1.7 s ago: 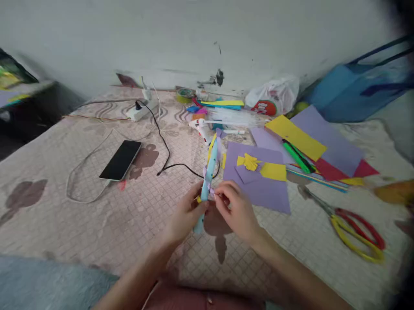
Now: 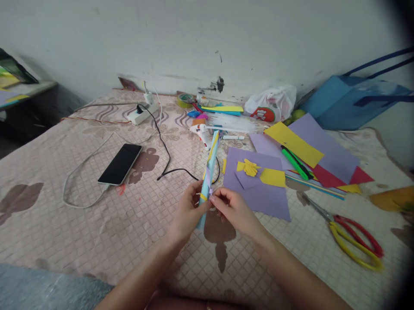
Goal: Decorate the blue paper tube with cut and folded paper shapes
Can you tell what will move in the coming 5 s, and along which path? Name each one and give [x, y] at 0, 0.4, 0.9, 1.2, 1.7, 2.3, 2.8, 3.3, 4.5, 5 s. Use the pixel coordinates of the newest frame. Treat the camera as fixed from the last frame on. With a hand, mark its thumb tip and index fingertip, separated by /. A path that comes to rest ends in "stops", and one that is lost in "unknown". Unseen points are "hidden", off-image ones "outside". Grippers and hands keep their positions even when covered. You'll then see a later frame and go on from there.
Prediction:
blue dotted paper tube: [208, 179] [206, 179] [204, 176] [205, 179] [206, 178] [204, 175] [194, 179] [175, 180] [174, 161] [175, 165]
white hot glue gun: [201, 132] [201, 132] [201, 132] [201, 132] [201, 132] [201, 132] [201, 132] [200, 122] [210, 178] [204, 182]
small purple paper bow: [211, 193] [213, 189] [204, 189] [205, 189] [204, 187] [200, 186] [185, 186] [163, 192] [171, 166] [173, 168]
left hand: [215, 202]/[208, 184] [210, 194]/[209, 181] [207, 194]/[206, 178] [206, 194]/[206, 181] [207, 196]/[206, 182] [203, 193]/[203, 182] [188, 196]/[194, 185] [165, 202]/[173, 191] [175, 171]/[171, 169] [177, 173]/[173, 173]
right hand: [210, 197]/[213, 205] [214, 191]/[216, 198] [206, 192]/[206, 197] [207, 193]/[207, 197] [205, 194]/[206, 199] [207, 190]/[208, 195] [213, 149]/[214, 145] [203, 129]/[205, 135] [210, 192]/[210, 191] [205, 193]/[210, 199]

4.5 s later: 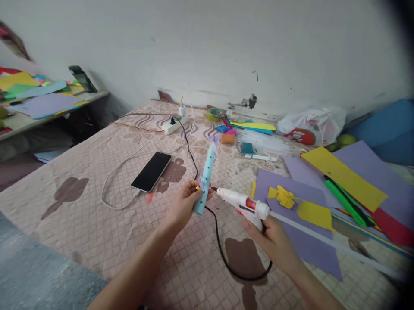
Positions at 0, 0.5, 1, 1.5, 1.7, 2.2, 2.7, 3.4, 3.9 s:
blue dotted paper tube: [206, 178] [206, 182] [208, 182] [209, 183] [209, 182] [209, 184] [211, 186] [211, 190] [208, 184]
white hot glue gun: [245, 205] [239, 208] [238, 209] [238, 209] [240, 209] [251, 191] [245, 170] [242, 167] [242, 167]
left hand: [207, 189]/[201, 186] [208, 192]/[203, 191] [209, 193]/[205, 193] [210, 196]/[209, 193] [210, 197]/[209, 193] [209, 198]/[209, 193] [208, 202]/[211, 197] [206, 206]/[212, 200] [206, 199]/[208, 193]
right hand: [243, 220]/[240, 218] [238, 222]/[241, 228] [240, 222]/[243, 229] [241, 222]/[245, 228] [241, 221]/[247, 230] [250, 206]/[249, 205] [244, 181]/[245, 177] [207, 178]/[204, 182] [221, 183]/[220, 185]

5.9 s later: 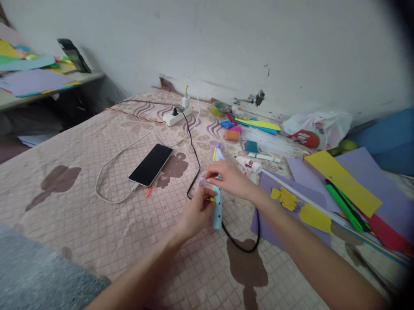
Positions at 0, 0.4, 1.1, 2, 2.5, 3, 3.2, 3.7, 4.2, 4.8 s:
blue dotted paper tube: [217, 193] [220, 196] [217, 188] [219, 190] [219, 188] [221, 183] [222, 182] [228, 185] [220, 188] [225, 195]
small purple paper bow: [205, 183] [198, 187] hidden hidden [217, 191] [218, 191] [219, 192] [223, 194] [216, 197] [219, 204]
left hand: [215, 205]/[216, 199] [216, 208]/[217, 200] [215, 200]/[213, 193] [217, 200]/[215, 194] [217, 202]/[215, 193] [219, 203]/[214, 190] [220, 203]/[216, 189] [220, 207]/[220, 193] [221, 212]/[216, 192] [222, 224]/[220, 200]
right hand: [210, 179]/[207, 182] [203, 184]/[198, 186] [212, 189]/[215, 191] [219, 195]/[220, 200] [218, 194]/[212, 195] [235, 187]/[232, 182] [235, 192]/[233, 192] [232, 187]/[228, 190] [238, 193]/[232, 197] [237, 174]/[234, 174]

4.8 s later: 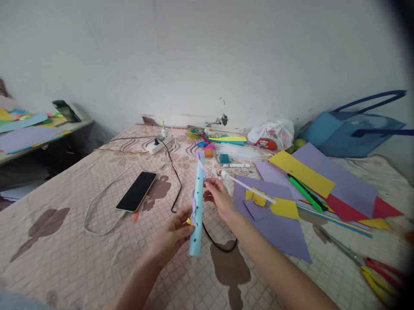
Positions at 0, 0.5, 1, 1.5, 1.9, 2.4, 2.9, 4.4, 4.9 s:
blue dotted paper tube: [198, 203] [194, 204] [196, 190] [197, 188] [198, 185] [195, 183] [194, 178] stops
small purple paper bow: [193, 212] [190, 212] [191, 201] [192, 191] [193, 185] stops
left hand: [196, 228]/[196, 208] [193, 225]/[193, 208] [196, 205]/[193, 190] [199, 201]/[192, 189] [201, 198]/[192, 181] [196, 196]/[189, 182] [188, 190]/[186, 185] [192, 180]/[191, 178] [218, 201]/[218, 200]
right hand: [206, 183]/[206, 184] [204, 197]/[204, 200] [231, 226]/[230, 232] [233, 228]/[231, 234] [212, 237]/[212, 232] [215, 240]/[212, 243] [232, 235]/[229, 239] [260, 203]/[263, 204] [250, 212]/[249, 211]

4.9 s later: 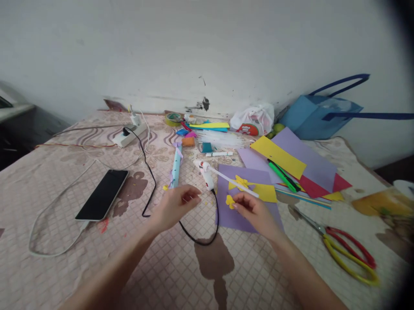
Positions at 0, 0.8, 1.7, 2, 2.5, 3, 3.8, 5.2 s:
white hot glue gun: [205, 171] [205, 171] [205, 155] [197, 150] [193, 149] [191, 150] [190, 150] [199, 154]
yellow paper bow: [230, 201] [191, 190] [175, 147] [176, 148] [176, 147] [177, 147] [174, 146] [179, 150]
left hand: [199, 198]/[200, 195] [189, 187]/[187, 190] [176, 148]/[172, 149] [177, 148]/[174, 150] [175, 148]/[173, 150] [177, 148]/[175, 151] [174, 148]/[173, 150] [180, 152]/[177, 152]
right hand: [233, 204]/[232, 202] [220, 193]/[221, 193] [201, 164]/[203, 169] [194, 158]/[198, 164] [191, 157]/[194, 162] [190, 157]/[192, 161] [189, 157]/[191, 158] [197, 162]/[199, 168]

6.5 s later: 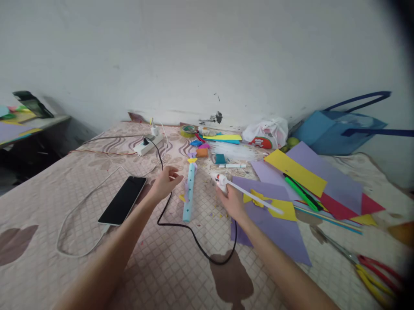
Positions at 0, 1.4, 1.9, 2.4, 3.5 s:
white hot glue gun: [220, 181] [224, 188] stops
small folded yellow paper shape: hidden hidden [261, 199] [264, 200] [242, 242]
left hand: [182, 176]/[178, 172] [196, 195]/[193, 195] [222, 216]/[221, 219] [229, 231]/[229, 236] [237, 237]/[237, 231]
right hand: [218, 188]/[218, 185] [257, 222]/[262, 234] [266, 205]/[266, 205] [264, 208]/[265, 210] [248, 238]/[246, 236]

